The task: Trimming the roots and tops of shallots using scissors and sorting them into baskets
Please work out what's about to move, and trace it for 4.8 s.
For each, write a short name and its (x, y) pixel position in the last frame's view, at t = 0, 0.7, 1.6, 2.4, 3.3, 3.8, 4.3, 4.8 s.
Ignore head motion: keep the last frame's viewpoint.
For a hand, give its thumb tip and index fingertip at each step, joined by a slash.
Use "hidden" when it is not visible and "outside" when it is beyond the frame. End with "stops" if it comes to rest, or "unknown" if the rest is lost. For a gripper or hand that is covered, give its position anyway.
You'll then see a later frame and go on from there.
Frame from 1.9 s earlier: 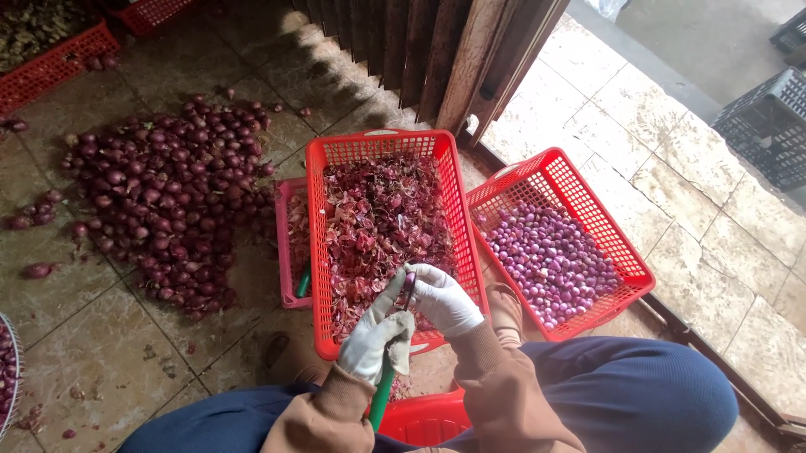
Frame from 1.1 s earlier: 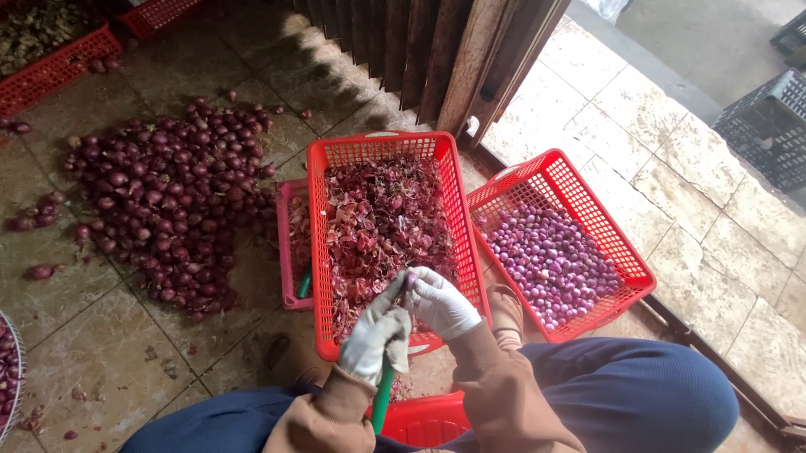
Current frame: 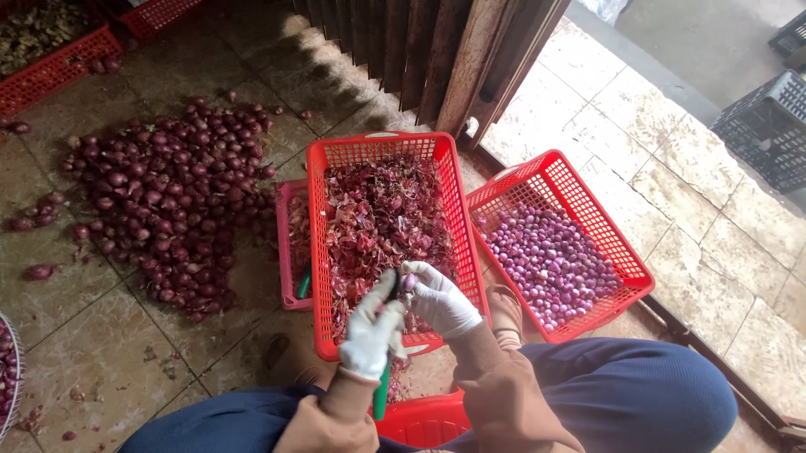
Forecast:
green-handled knife: (387, 345) (387, 350) (389, 350) (387, 350) (388, 344) (384, 343) (372, 329) (373, 330)
left hand: (396, 311)/(390, 274) (401, 317)/(401, 273) (400, 316)/(398, 274) (401, 325)/(400, 269) (400, 314)/(397, 275) (386, 309)/(376, 268) (378, 289)/(371, 281) (381, 290)/(386, 299)
right hand: (417, 287)/(407, 264) (413, 286)/(412, 275) (414, 289)/(409, 264) (419, 286)/(409, 266) (419, 293)/(405, 267) (481, 255)/(471, 244) (419, 282)/(417, 274) (429, 303)/(425, 294)

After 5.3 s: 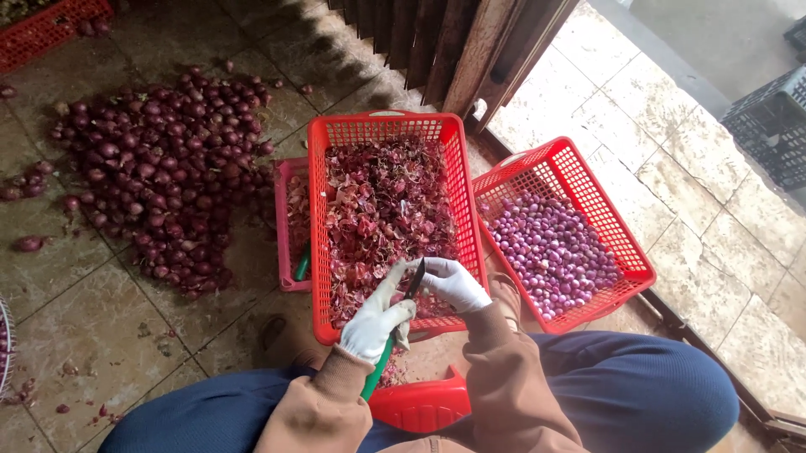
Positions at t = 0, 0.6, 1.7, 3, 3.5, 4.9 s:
left hand: (408, 302)/(402, 264) (388, 280)/(382, 264) (405, 291)/(405, 271) (391, 295)/(384, 255) (397, 296)/(395, 257) (409, 301)/(402, 267)
right hand: (414, 276)/(408, 266) (397, 280)/(396, 266) (405, 267)/(406, 265) (420, 274)/(410, 254) (422, 274)/(414, 257) (411, 272)/(418, 263)

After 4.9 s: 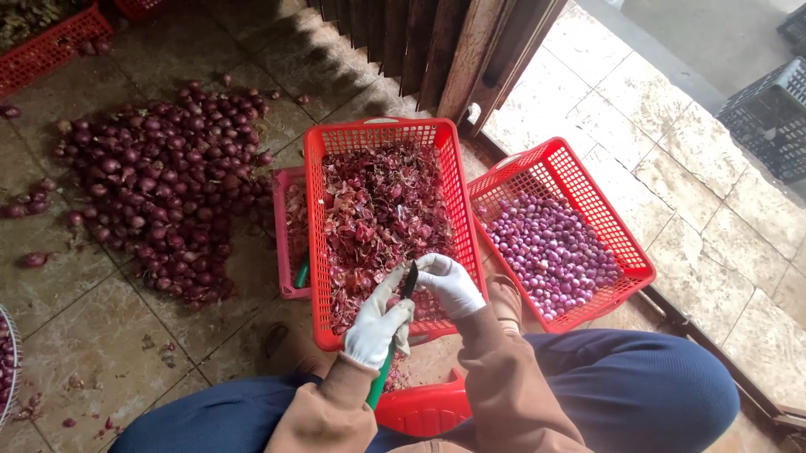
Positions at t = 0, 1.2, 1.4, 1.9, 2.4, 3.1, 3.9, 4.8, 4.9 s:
left hand: (406, 303)/(398, 270) (396, 294)/(388, 256) (404, 301)/(401, 266) (392, 290)/(387, 262) (410, 310)/(405, 264) (411, 316)/(411, 272) stops

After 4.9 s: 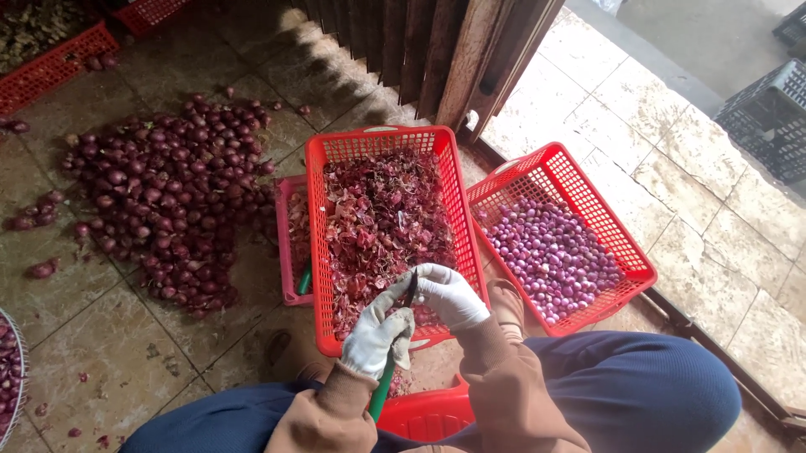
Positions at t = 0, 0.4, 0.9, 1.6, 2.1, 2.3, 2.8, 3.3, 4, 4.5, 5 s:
green-handled knife: (395, 346) (391, 345) (388, 343) (396, 348) (393, 347) (389, 344) (383, 340) (381, 333) (395, 340) (393, 333) (393, 332)
left hand: (407, 317)/(411, 278) (403, 313)/(407, 277) (403, 312)/(404, 276) (412, 319)/(414, 274) (406, 315)/(404, 271) (398, 308)/(398, 269) (386, 300)/(378, 266) (388, 307)/(370, 267) (411, 314)/(403, 273) (408, 308)/(402, 282) (409, 309)/(405, 285)
right hand: (420, 283)/(414, 274) (417, 288)/(408, 273) (420, 282)/(407, 273) (421, 286)/(416, 275) (419, 281)/(415, 272) (419, 278)/(411, 267) (488, 240)/(488, 223) (416, 321)/(412, 315) (414, 278)/(407, 270) (410, 284)/(412, 279) (407, 286)/(403, 277)

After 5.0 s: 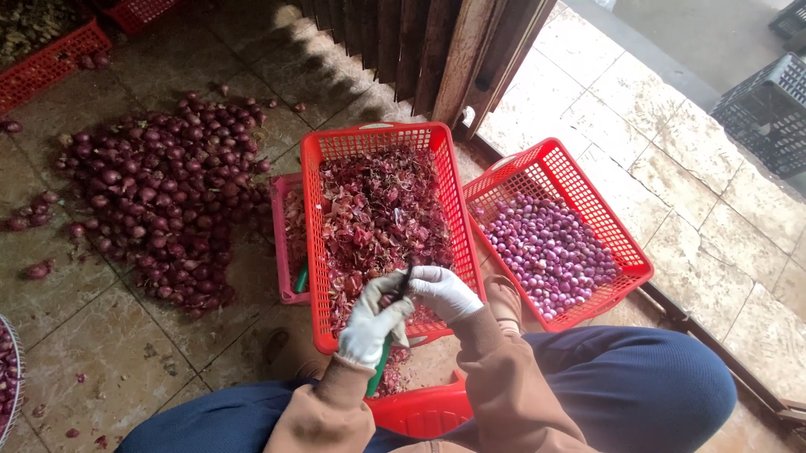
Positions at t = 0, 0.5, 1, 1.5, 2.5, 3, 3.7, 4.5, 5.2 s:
left hand: (407, 304)/(402, 281) (412, 314)/(409, 275) (408, 313)/(405, 266) (389, 302)/(378, 259) (409, 320)/(406, 273) (410, 318)/(406, 274) (402, 315)/(403, 272) (395, 307)/(392, 266) (409, 317)/(406, 272)
right hand: (405, 282)/(401, 273) (420, 277)/(404, 265) (417, 280)/(410, 262) (415, 281)/(403, 259) (415, 281)/(411, 270) (418, 280)/(411, 269) (412, 285)/(406, 251) (416, 279)/(405, 259) (418, 278)/(413, 265)

